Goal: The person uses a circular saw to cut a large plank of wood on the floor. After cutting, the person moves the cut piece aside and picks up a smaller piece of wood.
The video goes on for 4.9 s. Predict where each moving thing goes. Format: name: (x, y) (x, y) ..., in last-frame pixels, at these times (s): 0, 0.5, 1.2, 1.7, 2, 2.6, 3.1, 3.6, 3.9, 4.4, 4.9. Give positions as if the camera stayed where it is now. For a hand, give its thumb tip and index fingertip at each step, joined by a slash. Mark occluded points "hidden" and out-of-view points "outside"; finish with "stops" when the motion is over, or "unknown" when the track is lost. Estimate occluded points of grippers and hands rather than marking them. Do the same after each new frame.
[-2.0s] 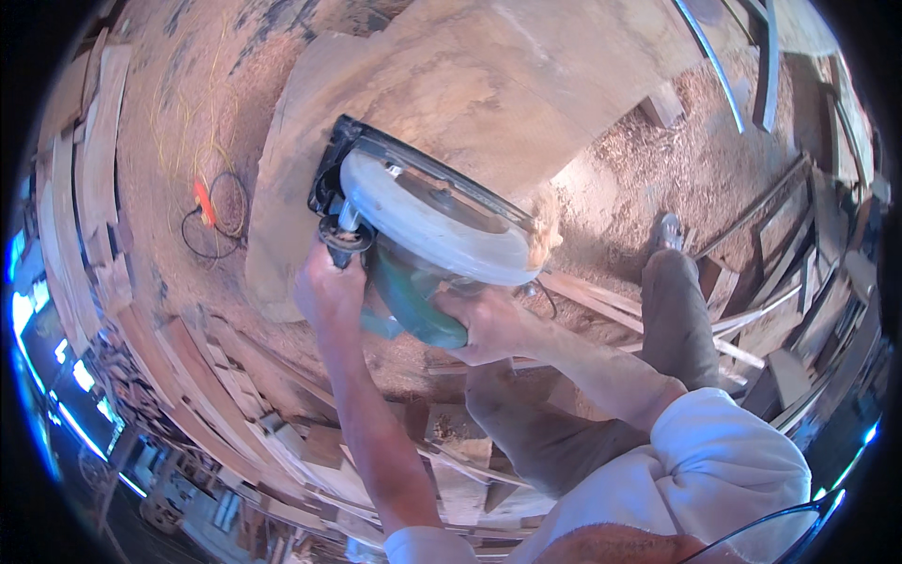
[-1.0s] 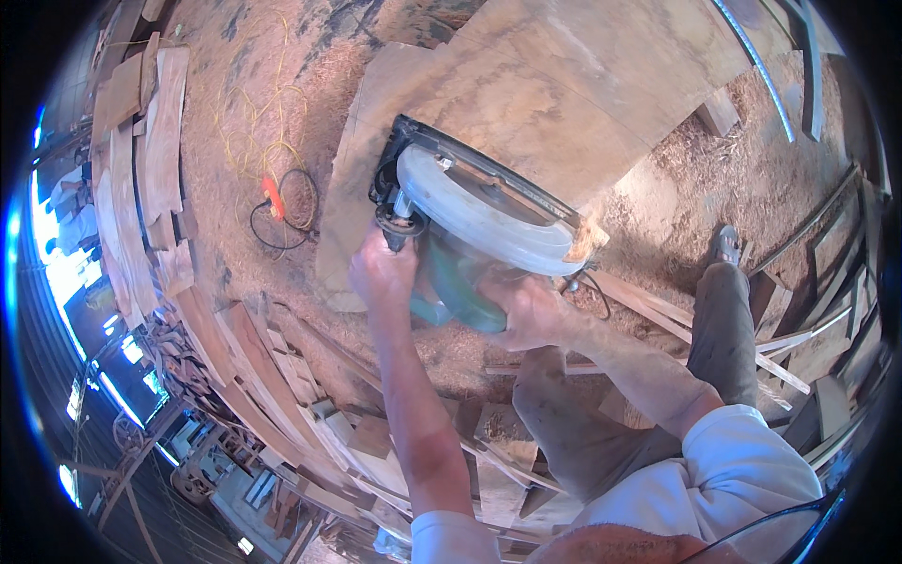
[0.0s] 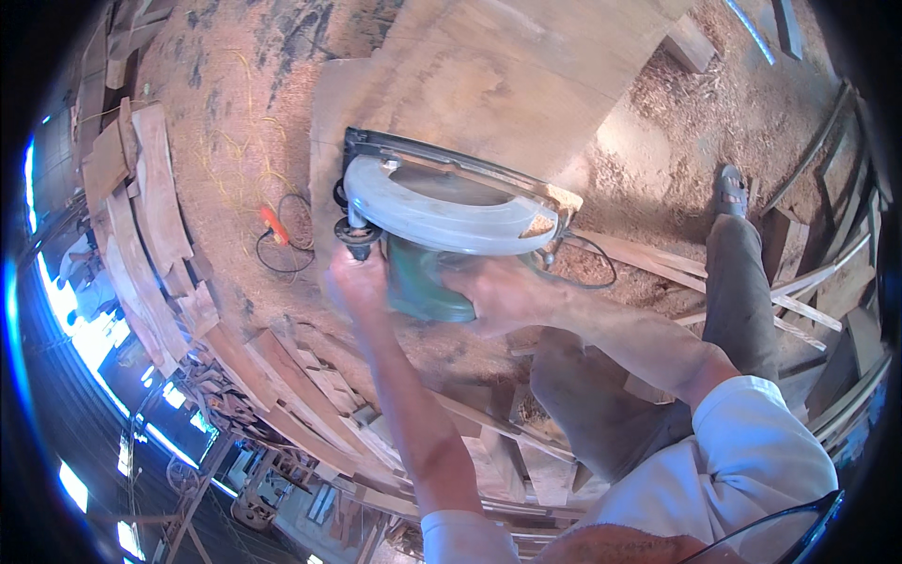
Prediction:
green circular saw with silver blade guard: (444, 223) (440, 217) (442, 218) (513, 233) (599, 281) (599, 282) (607, 294) (575, 286) (587, 283) (587, 281) (581, 277)
left hand: (374, 238)/(360, 238) (372, 233)/(359, 236) (368, 230)/(356, 231) (466, 258)/(444, 246) (568, 305)/(548, 292) (564, 300)/(543, 294) (549, 326)/(517, 314) (689, 292)/(683, 282) (645, 295)/(586, 245) (624, 286)/(526, 255) (622, 278)/(517, 248)
right hand: (462, 313)/(428, 275) (463, 303)/(437, 275) (456, 304)/(439, 270) (552, 316)/(532, 290) (625, 366)/(622, 344) (618, 374)/(620, 337) (611, 372)/(612, 345) (601, 367)/(596, 351) (589, 375)/(589, 346) (580, 370)/(567, 338) (572, 363)/(565, 333)

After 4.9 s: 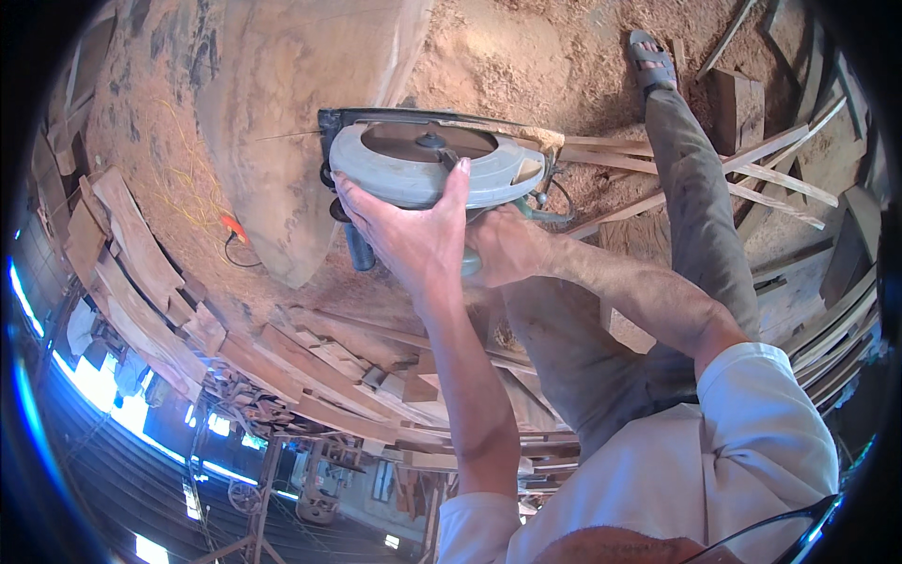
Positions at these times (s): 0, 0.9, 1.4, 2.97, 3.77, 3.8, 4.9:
green circular saw with silver blade guard: (431, 180) (413, 175) (394, 173) (357, 180) (359, 172) (359, 172) (339, 168)
left hand: (458, 167)/(337, 176) (465, 162)/(341, 169) (456, 159)/(336, 167) (395, 143)/(296, 166) (345, 205)/(325, 204) (345, 204)/(325, 203) (325, 202)/(307, 199)
right hand: (468, 270)/(456, 241) (474, 261)/(462, 230) (477, 235)/(470, 220) (454, 235)/(447, 214) (424, 248)/(417, 227) (423, 248)/(415, 227) (403, 242)/(394, 220)

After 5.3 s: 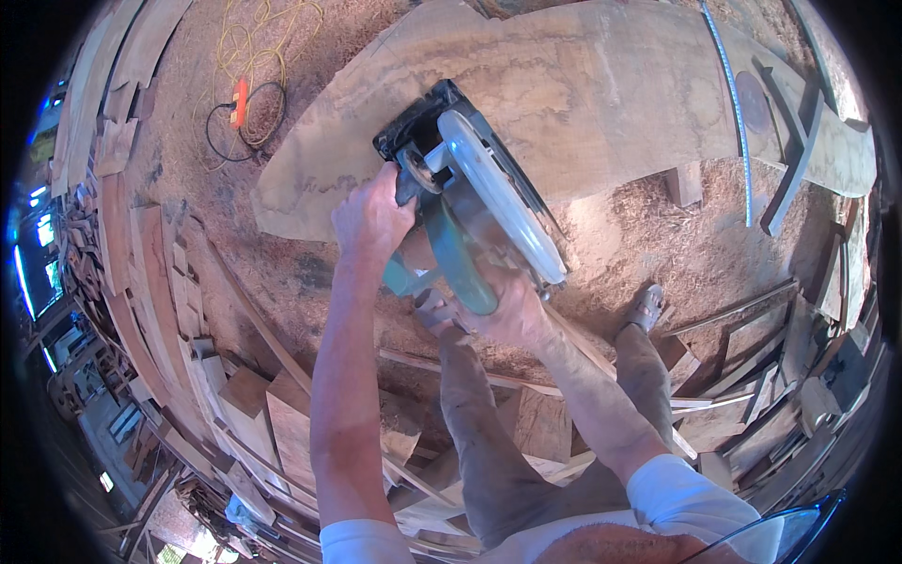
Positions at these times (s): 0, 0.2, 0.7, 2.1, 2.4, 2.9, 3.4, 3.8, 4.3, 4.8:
green circular saw with silver blade guard: (465, 196) (460, 187) (452, 177) (435, 156) (435, 153) (430, 148) (424, 143) (421, 138) (415, 133) (415, 129)
left hand: (408, 198)/(394, 179) (403, 189)/(391, 166) (394, 178)/(381, 163) (378, 154)/(366, 138) (377, 154)/(364, 133) (373, 152)/(358, 134) (369, 145)/(354, 128) (366, 139)/(351, 123) stops
right hand: (458, 304)/(468, 282) (450, 294)/(461, 275) (443, 285)/(454, 261) (424, 260)/(433, 234) (425, 260)/(431, 231) (419, 251)/(433, 235) (412, 246)/(425, 228) (407, 245)/(421, 222) (406, 242)/(407, 207) (395, 222)/(407, 200)

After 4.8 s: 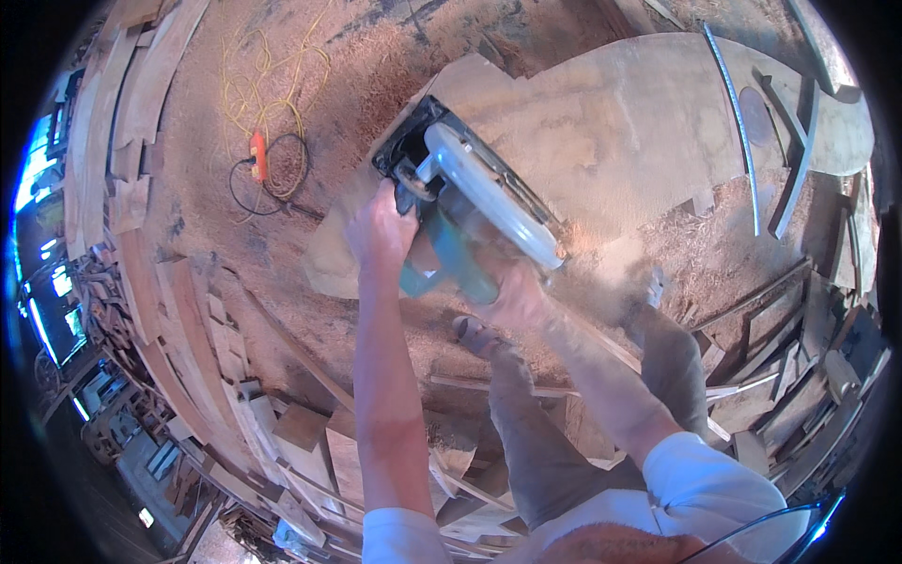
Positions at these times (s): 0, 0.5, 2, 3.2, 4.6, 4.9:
green circular saw with silver blade guard: (464, 197) (457, 211) (437, 204) (425, 191) (416, 171) (414, 166)
left hand: (411, 203)/(392, 187) (390, 207)/(379, 188) (369, 188)/(355, 176) (362, 173)/(346, 164) (357, 156)/(339, 148) (353, 154)/(334, 145)
right hand: (461, 289)/(468, 268) (449, 294)/(458, 280) (425, 282)/(428, 247) (414, 262)/(410, 231) (404, 244)/(413, 239) (402, 236)/(399, 216)

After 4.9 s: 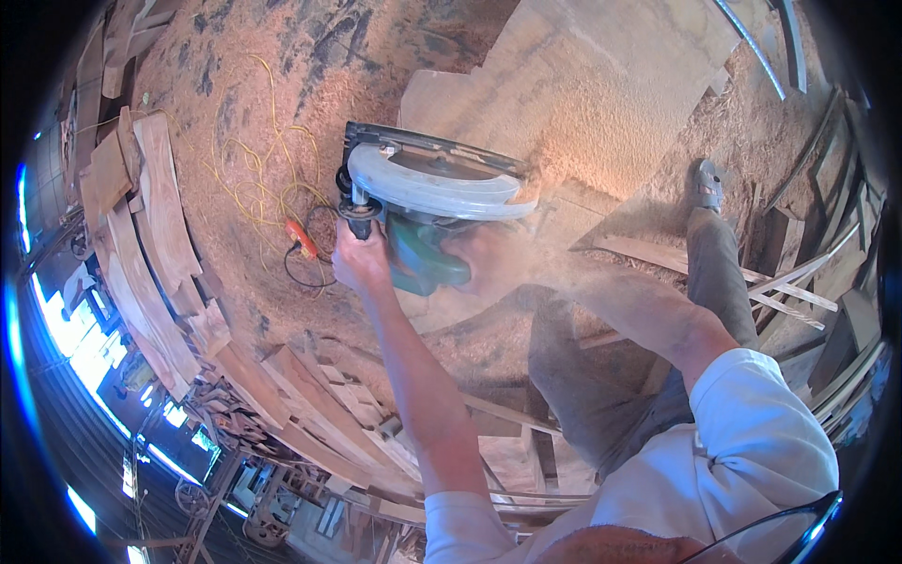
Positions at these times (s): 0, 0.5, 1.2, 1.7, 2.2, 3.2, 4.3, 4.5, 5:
green circular saw with silver blade guard: (428, 202) (424, 197) (413, 190) (404, 188) (404, 189) (396, 190) (501, 303) (486, 301) (472, 277)
left hand: (372, 217)/(352, 218) (367, 213)/(345, 212) (354, 207)/(337, 208) (347, 206)/(329, 204) (342, 204)/(324, 204) (329, 206)/(318, 205) (467, 349)/(448, 344) (455, 339)/(433, 326) (429, 311)/(412, 298)
right hand: (449, 272)/(438, 255) (441, 269)/(434, 251) (426, 271)/(416, 240) (412, 271)/(406, 234) (405, 289)/(401, 228) (392, 292)/(398, 242) (559, 395)/(540, 353) (553, 414)/(543, 383) (560, 164)/(527, 151)

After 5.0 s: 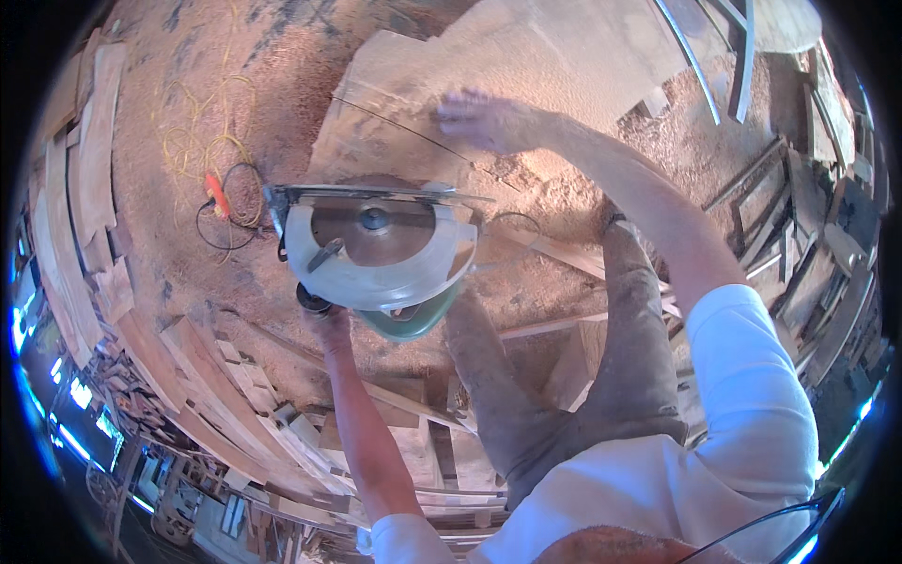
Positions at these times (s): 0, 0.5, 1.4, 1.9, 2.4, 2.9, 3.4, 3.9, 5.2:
green circular saw with silver blade guard: (374, 258) (363, 264) (347, 327) (339, 313) (357, 300) (386, 232) (384, 230) (389, 226) (632, 211)
left hand: (329, 288)/(313, 274) (316, 298)/(299, 288) (323, 323)/(294, 315) (314, 297)/(290, 286) (324, 314)/(304, 307) (340, 271)/(328, 267) (340, 256)/(336, 252) (355, 269)/(340, 264) (621, 229)/(605, 213)
right hand: (474, 151)/(445, 135) (513, 140)/(499, 102) (596, 43)/(595, 22) (588, 47)/(594, 23) (566, 45)/(576, 19) (480, 312)/(458, 273) (463, 296)/(440, 265) (462, 278)/(435, 255) (639, 291)/(637, 255)

